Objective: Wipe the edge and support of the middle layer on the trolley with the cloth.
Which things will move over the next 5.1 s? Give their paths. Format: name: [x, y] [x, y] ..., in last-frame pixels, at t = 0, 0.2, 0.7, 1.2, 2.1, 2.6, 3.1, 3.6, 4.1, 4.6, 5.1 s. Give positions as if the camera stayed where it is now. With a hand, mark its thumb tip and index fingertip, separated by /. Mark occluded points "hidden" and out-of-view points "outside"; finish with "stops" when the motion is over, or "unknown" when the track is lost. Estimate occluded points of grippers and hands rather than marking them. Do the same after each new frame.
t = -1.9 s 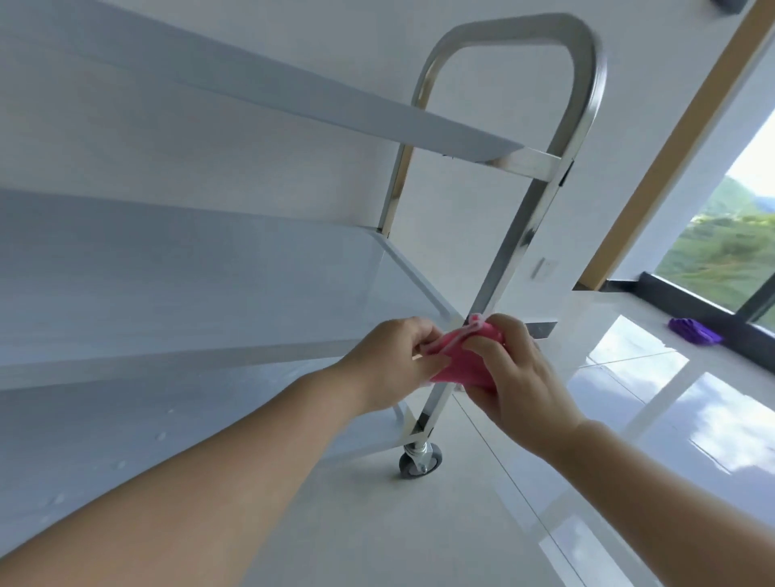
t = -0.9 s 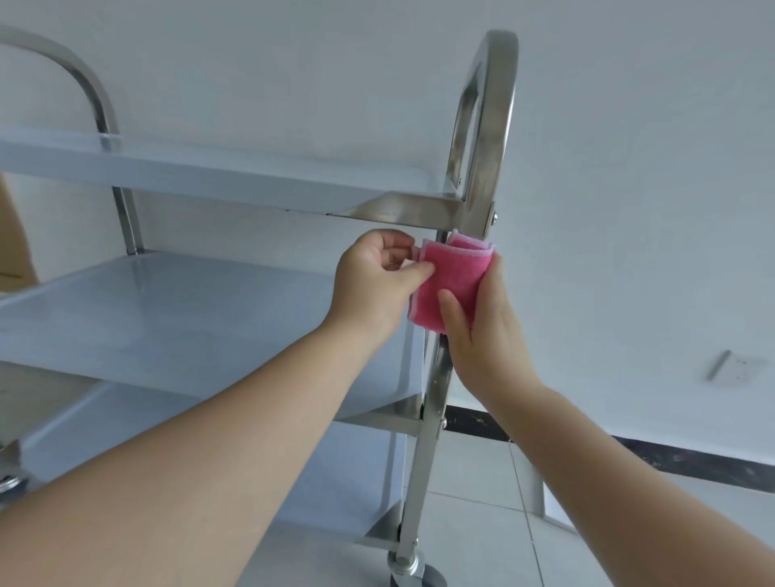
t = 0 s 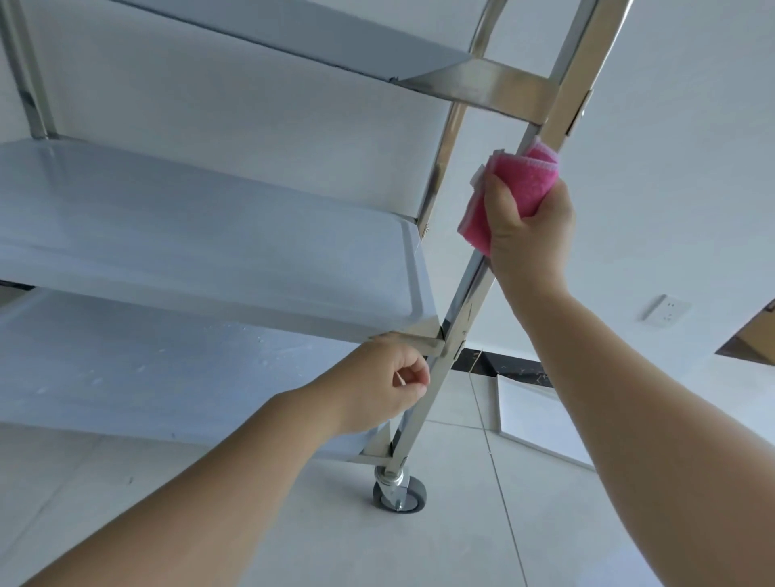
pink cloth: [513, 197] [498, 228] [464, 308] [491, 244] [569, 256] [577, 294] [542, 280] [516, 315] [565, 321] [555, 254] [491, 145]
three-tier steel trolley: [212, 236] [212, 236] [212, 236] [212, 236] [212, 236] [230, 247] [209, 239] [197, 257] [191, 276] stops
left hand: [424, 383]/[429, 385] [413, 397]/[418, 398] [394, 408]/[399, 408] [403, 395]/[409, 398] [414, 317]/[419, 319] [499, 301]/[481, 257] [494, 303]/[485, 275] [484, 397]/[459, 367] [546, 463]/[539, 453] [554, 371]/[552, 366] [505, 270]/[501, 264]
right hand: [488, 174]/[504, 176] [473, 212]/[489, 210] [444, 310]/[459, 293] [466, 223]/[495, 213] [560, 232]/[573, 222] [578, 272]/[585, 262] [532, 265]/[540, 257] [505, 300]/[509, 289] [546, 307]/[556, 293] [558, 242]/[546, 229] [497, 130]/[485, 125]

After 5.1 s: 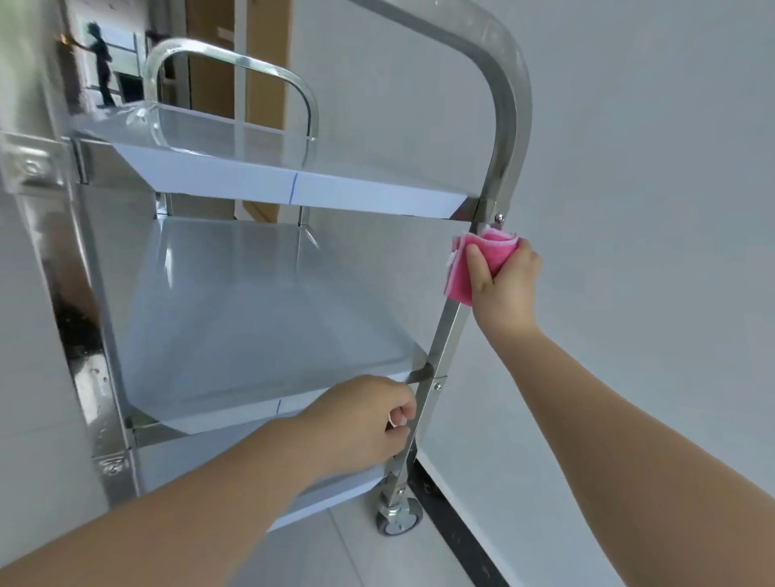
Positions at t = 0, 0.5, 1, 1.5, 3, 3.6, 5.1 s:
pink cloth: [478, 264] [472, 247] [448, 318] [438, 352] [407, 409] [403, 374] [247, 415]
left hand: [405, 424]/[416, 416] [390, 425]/[398, 421] [376, 430]/[385, 426] [364, 425]/[374, 419] [277, 518]/[289, 514] [164, 561]/[172, 559] [169, 486]/[157, 480]
right hand: [469, 244]/[487, 242] [457, 235]/[468, 225] [435, 309]/[452, 298] [427, 335]/[443, 331] [411, 398]/[408, 389] [396, 392]/[412, 356] [236, 453]/[241, 405]

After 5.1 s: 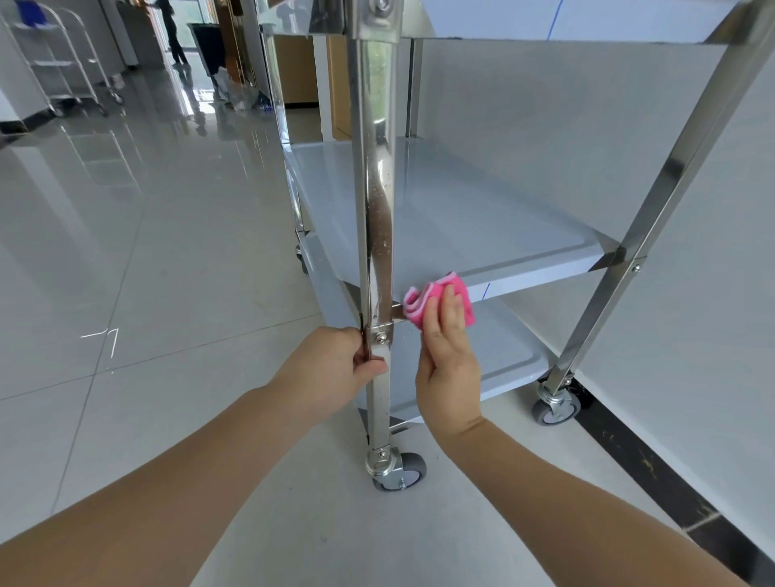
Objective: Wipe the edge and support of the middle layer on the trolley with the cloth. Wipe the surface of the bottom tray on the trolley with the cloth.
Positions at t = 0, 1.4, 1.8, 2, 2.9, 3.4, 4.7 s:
pink cloth: [438, 301] [690, 225] hidden hidden hidden hidden outside
left hand: [384, 359]/[370, 356] [683, 267]/[686, 214] unknown
right hand: [430, 336]/[436, 291] [697, 219]/[697, 196] unknown

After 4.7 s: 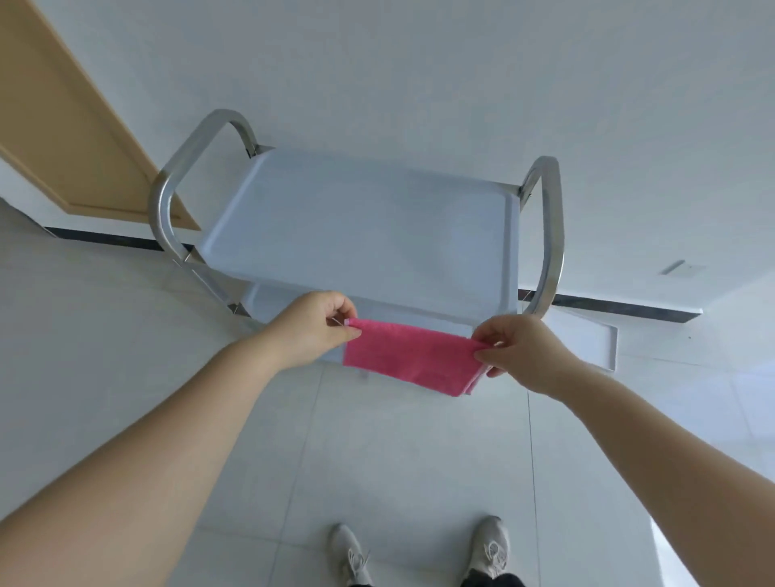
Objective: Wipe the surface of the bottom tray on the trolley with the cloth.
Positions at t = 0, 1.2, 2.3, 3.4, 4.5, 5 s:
pink cloth: [414, 356] [409, 376] [436, 369] [445, 331] [434, 321] [417, 359]
left hand: [359, 333]/[354, 329] [392, 361]/[393, 359] [399, 369]/[401, 362] [394, 373]/[397, 363] [386, 370]/[392, 362] [387, 368]/[392, 359]
right hand: [485, 356]/[474, 348] [441, 381]/[433, 378] [433, 369]/[432, 355] [437, 329]/[442, 316] [426, 321]/[429, 308] [409, 355]/[412, 340]

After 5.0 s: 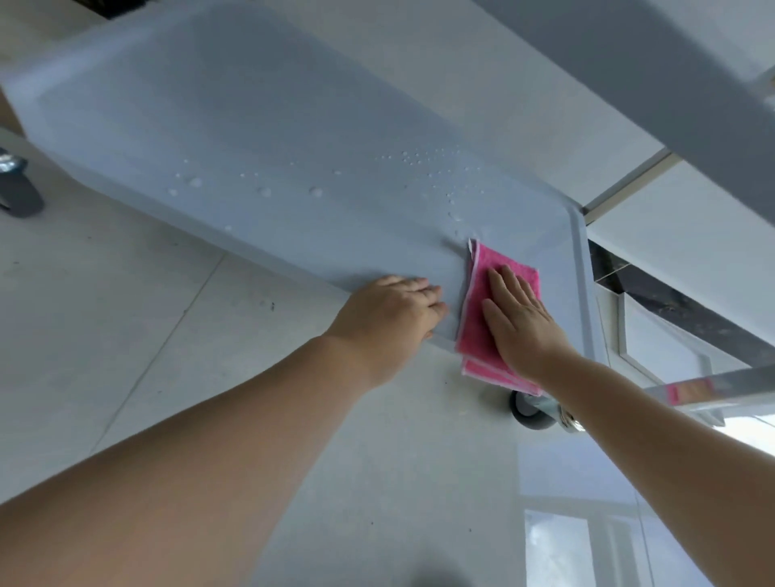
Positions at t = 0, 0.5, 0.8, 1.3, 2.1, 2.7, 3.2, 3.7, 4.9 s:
pink cloth: [500, 317] [494, 305] [487, 274] [495, 221] [476, 190] [435, 275] [416, 291] [415, 235] [396, 166]
left hand: [426, 320]/[440, 300] [382, 307]/[382, 277] [377, 303]/[377, 276] [377, 301]/[383, 275] [375, 306]/[380, 274] [383, 301]/[394, 262] [311, 283]/[326, 254] [288, 261]/[309, 256] [288, 268]/[307, 259]
right hand: [484, 302]/[490, 267] [474, 285]/[473, 251] [469, 258]/[468, 224] [480, 203]/[482, 179] [459, 174]/[462, 152] [411, 259]/[417, 221] [393, 274]/[393, 232] [391, 220]/[385, 185] [371, 149]/[374, 126]

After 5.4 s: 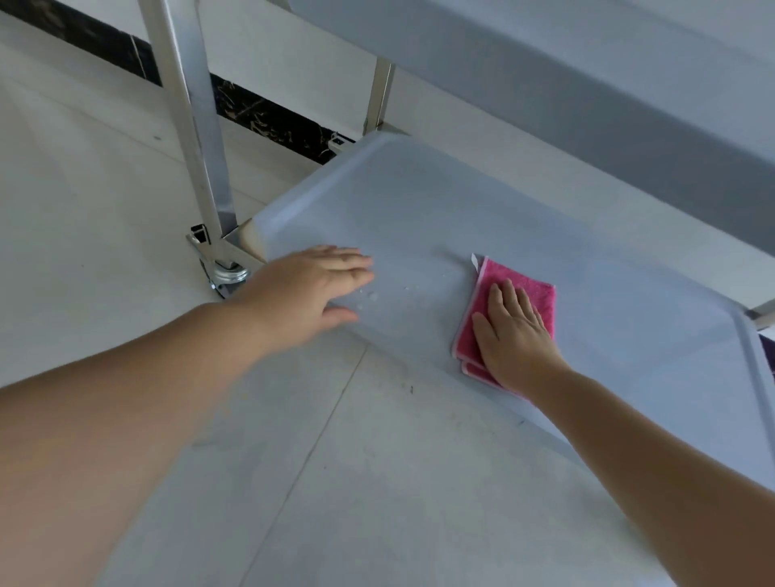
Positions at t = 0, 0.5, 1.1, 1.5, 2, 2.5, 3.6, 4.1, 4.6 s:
pink cloth: [505, 322] [468, 336] [493, 248] [498, 220] [479, 224] [409, 296] [431, 199] [421, 170] [378, 180]
left hand: [364, 313]/[362, 276] [362, 314]/[349, 261] [338, 302]/[358, 260] [338, 303]/[358, 260] [340, 299]/[359, 257] [344, 297]/[360, 252] [314, 283]/[322, 252] [313, 280]/[319, 255] [316, 280]/[321, 245]
right hand: [477, 312]/[495, 283] [440, 322]/[443, 284] [464, 235]/[472, 212] [473, 204]/[482, 187] [450, 209]/[461, 191] [381, 279]/[395, 244] [401, 198]/[409, 178] [389, 167]/[398, 149] [358, 208]/[348, 171]

